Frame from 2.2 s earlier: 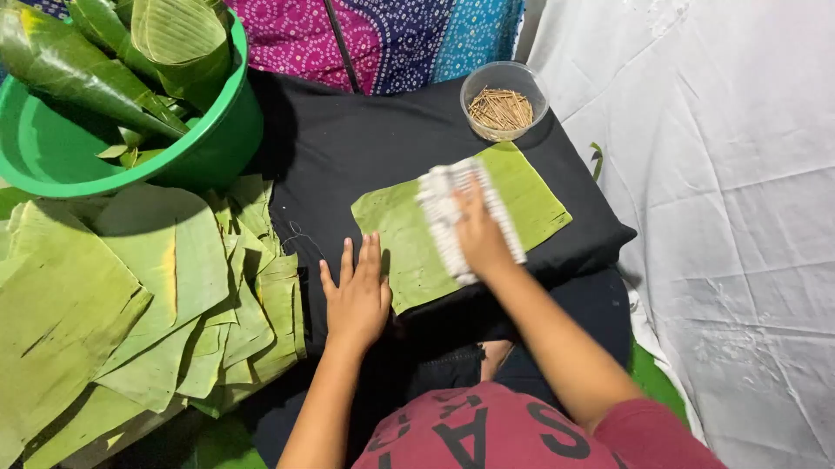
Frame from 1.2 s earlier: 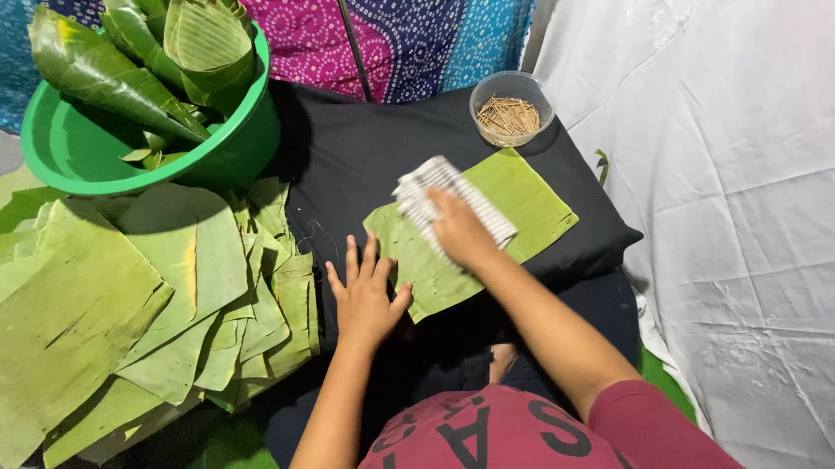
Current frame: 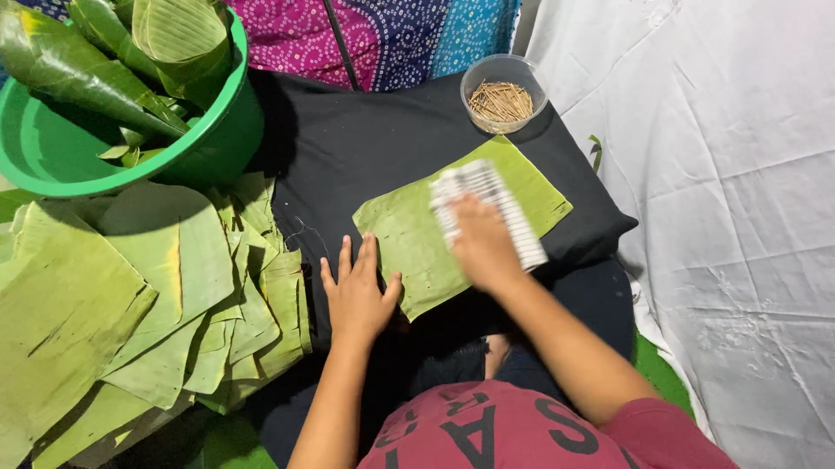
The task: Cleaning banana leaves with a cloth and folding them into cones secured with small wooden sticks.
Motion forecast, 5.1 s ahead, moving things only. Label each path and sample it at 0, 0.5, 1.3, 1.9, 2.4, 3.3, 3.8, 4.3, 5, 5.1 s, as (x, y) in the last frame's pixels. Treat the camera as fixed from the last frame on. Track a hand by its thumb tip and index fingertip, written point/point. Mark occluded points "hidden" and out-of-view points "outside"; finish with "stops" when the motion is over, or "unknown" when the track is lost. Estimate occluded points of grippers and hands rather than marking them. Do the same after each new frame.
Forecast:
white checked cloth: (487, 219) (479, 240) (578, 201) (591, 214) (561, 209) (422, 247) (402, 251) (483, 218) (482, 205) (486, 203)
long green banana leaf piece: (451, 231) (452, 223) (444, 237) (442, 258) (440, 248) (449, 238) (454, 235) (440, 248) stops
left hand: (396, 276)/(371, 235) (384, 270)/(378, 239) (403, 325)/(416, 285) (321, 258)/(297, 226) (387, 253)/(374, 223) (373, 281)/(365, 254) (365, 279)/(351, 248) (377, 278)/(366, 251) (371, 278)/(361, 251) (374, 277)/(353, 248)
right hand: (463, 236)/(457, 201) (449, 267)/(442, 232) (552, 237)/(531, 191) (529, 207)/(538, 190) (574, 189)/(590, 176) (446, 214)/(458, 171) (391, 249)/(381, 220) (472, 211)/(479, 181) (467, 200)/(464, 171) (469, 201)/(470, 171)

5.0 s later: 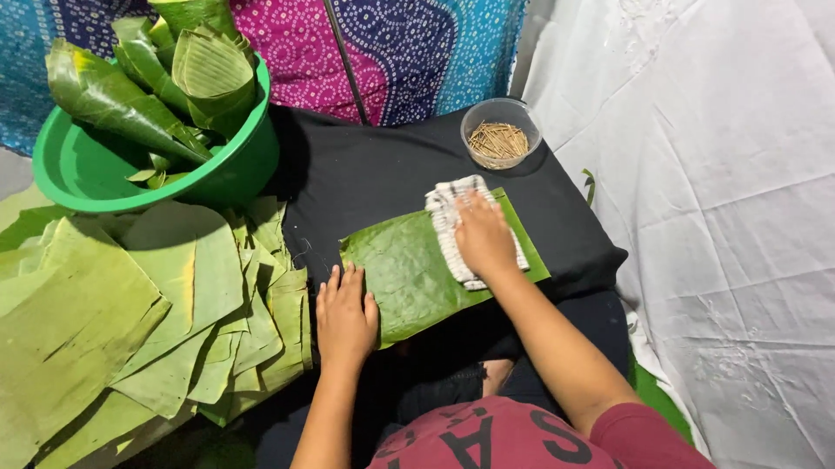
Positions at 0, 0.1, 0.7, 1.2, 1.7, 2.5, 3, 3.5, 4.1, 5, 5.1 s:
white checked cloth: (475, 231) (479, 230) (376, 264) (495, 234) (424, 292) (557, 215) stops
long green banana leaf piece: (436, 264) (438, 265) (446, 256) (429, 264) (442, 250) (438, 260) (437, 263) (431, 281) (508, 189) (432, 287) (418, 298)
left hand: (368, 297)/(360, 271) (371, 296)/(353, 269) (362, 303)/(341, 259) (361, 301)/(363, 267) (360, 303)/(363, 266) (364, 299)/(367, 266) (365, 299)/(367, 267) (319, 267)/(321, 245) (465, 341)/(428, 291) (421, 341)/(371, 296) (420, 337)/(378, 295)
right hand: (461, 227)/(459, 200) (464, 227)/(465, 199) (365, 269)/(352, 243) (485, 230)/(492, 204) (413, 298)/(406, 271) (538, 206)/(537, 177) (506, 293)/(509, 245) (532, 293)/(514, 284) (505, 331)/(493, 319) (414, 296)/(401, 284) (419, 297)/(404, 285)

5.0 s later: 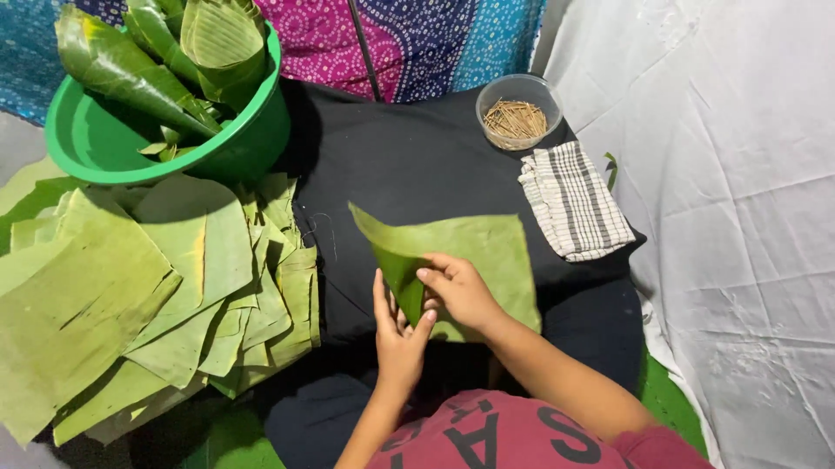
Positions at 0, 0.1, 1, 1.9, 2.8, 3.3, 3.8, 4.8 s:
long green banana leaf piece: (444, 267) (429, 277) (476, 327) (462, 297) (458, 318) (467, 320) (415, 272) (392, 256)
left hand: (431, 320)/(381, 274) (429, 316)/(388, 273) (422, 346)/(420, 296) (442, 332)/(417, 294) (459, 391)/(456, 325) (465, 393)/(470, 321) (436, 355)/(422, 291) (414, 295)/(332, 264)
right hand: (425, 275)/(412, 263) (430, 277)/(415, 264) (474, 310)/(469, 306) (437, 350)/(437, 241) (463, 285)/(448, 212) (460, 272)/(455, 266) (443, 301)/(432, 279) (439, 294)/(428, 285)

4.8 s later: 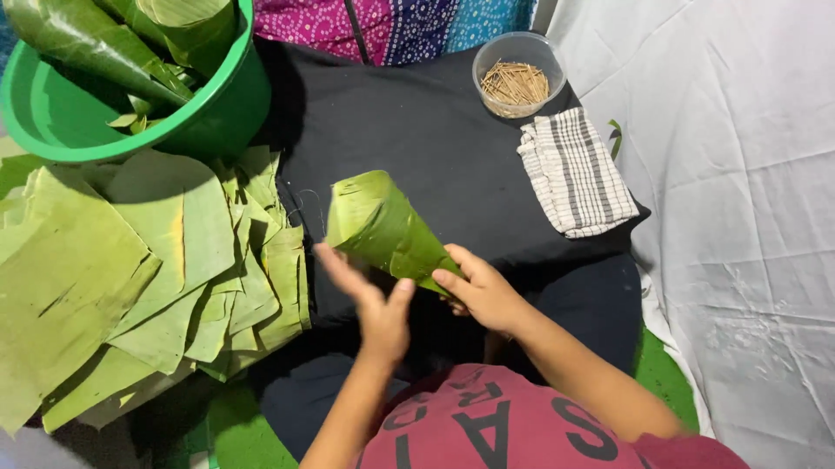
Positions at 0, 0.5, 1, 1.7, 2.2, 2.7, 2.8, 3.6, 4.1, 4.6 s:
long green banana leaf piece: (389, 234) (436, 206) (465, 172) (450, 164) (450, 172) (425, 173) (421, 179) (406, 226) (418, 230) (421, 234)
small wooden stick: hidden hidden hidden hidden hidden hidden (474, 186) (450, 236) (450, 242) hidden
left hand: (412, 277)/(324, 245) (466, 261)/(470, 217) (475, 188)/(486, 178) (467, 181)/(467, 165) (468, 189)/(466, 174) (451, 188)/(443, 169) (438, 191)/(430, 176) (429, 240)/(421, 222) (430, 242)/(421, 226) (436, 247)/(430, 233)
right hand: (439, 274)/(428, 264) (484, 234)/(480, 219) (512, 171)/(507, 162) (509, 114)/(520, 115) (512, 106)/(517, 113) (487, 161)/(479, 153) (477, 192)/(469, 172) (451, 241)/(460, 236) (452, 244)/(454, 251) (447, 245)/(458, 256)

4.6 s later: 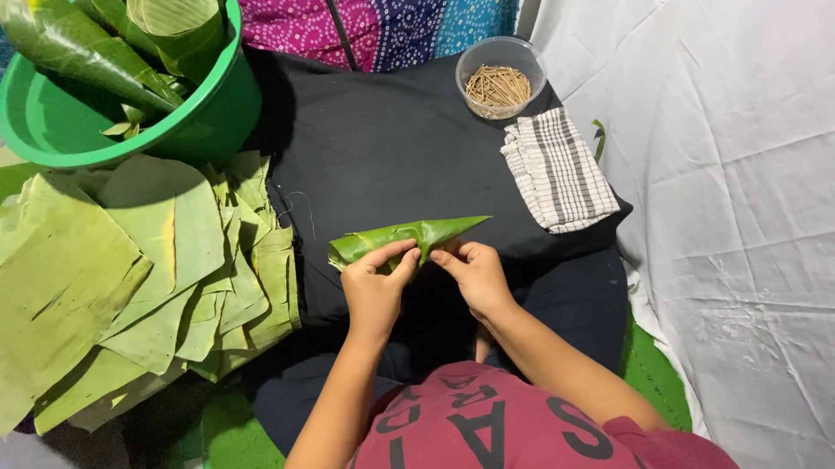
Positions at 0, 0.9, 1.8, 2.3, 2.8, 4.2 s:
long green banana leaf piece: (404, 241) (389, 241) (384, 227) (430, 268) (407, 194) (410, 218)
left hand: (419, 253)/(412, 239) (414, 264)/(396, 210) (414, 282)/(395, 271) (402, 262)/(391, 231) (397, 257)/(374, 239) (394, 288)/(387, 254)
right hand: (432, 251)/(444, 262) (423, 272)/(450, 237) (427, 270)/(413, 252) (421, 257)/(422, 240) (405, 263)/(427, 256) (423, 290)/(437, 241)

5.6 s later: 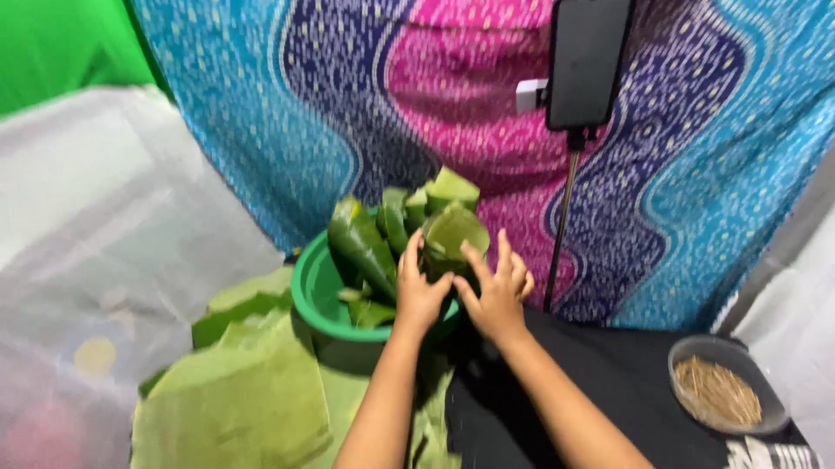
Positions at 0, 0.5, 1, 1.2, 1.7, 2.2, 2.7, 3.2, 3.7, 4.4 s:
white checked cloth: (772, 456) (772, 456) (772, 456) (772, 456) (772, 456) (772, 456) (772, 456) outside outside outside
pale tapered banana leaf piece: (346, 397) (346, 397) (346, 397) (356, 375) (361, 364) (407, 392) (594, 439) (612, 448) (599, 450) (600, 425)
left hand: (451, 279)/(421, 230) (404, 383)/(401, 356) (275, 440)/(289, 389) (285, 446)/(299, 387) (285, 417)/(296, 392) (321, 373)/(318, 361) (500, 414)/(502, 429) outside outside/(532, 461) outside/(512, 444)
right hand: (454, 279)/(462, 247) (413, 375)/(421, 371) (396, 431)/(370, 399) (395, 415)/(383, 406) (442, 344)/(432, 336) (521, 364)/(522, 339) (727, 435)/(746, 448) outside outside outside/(578, 448)

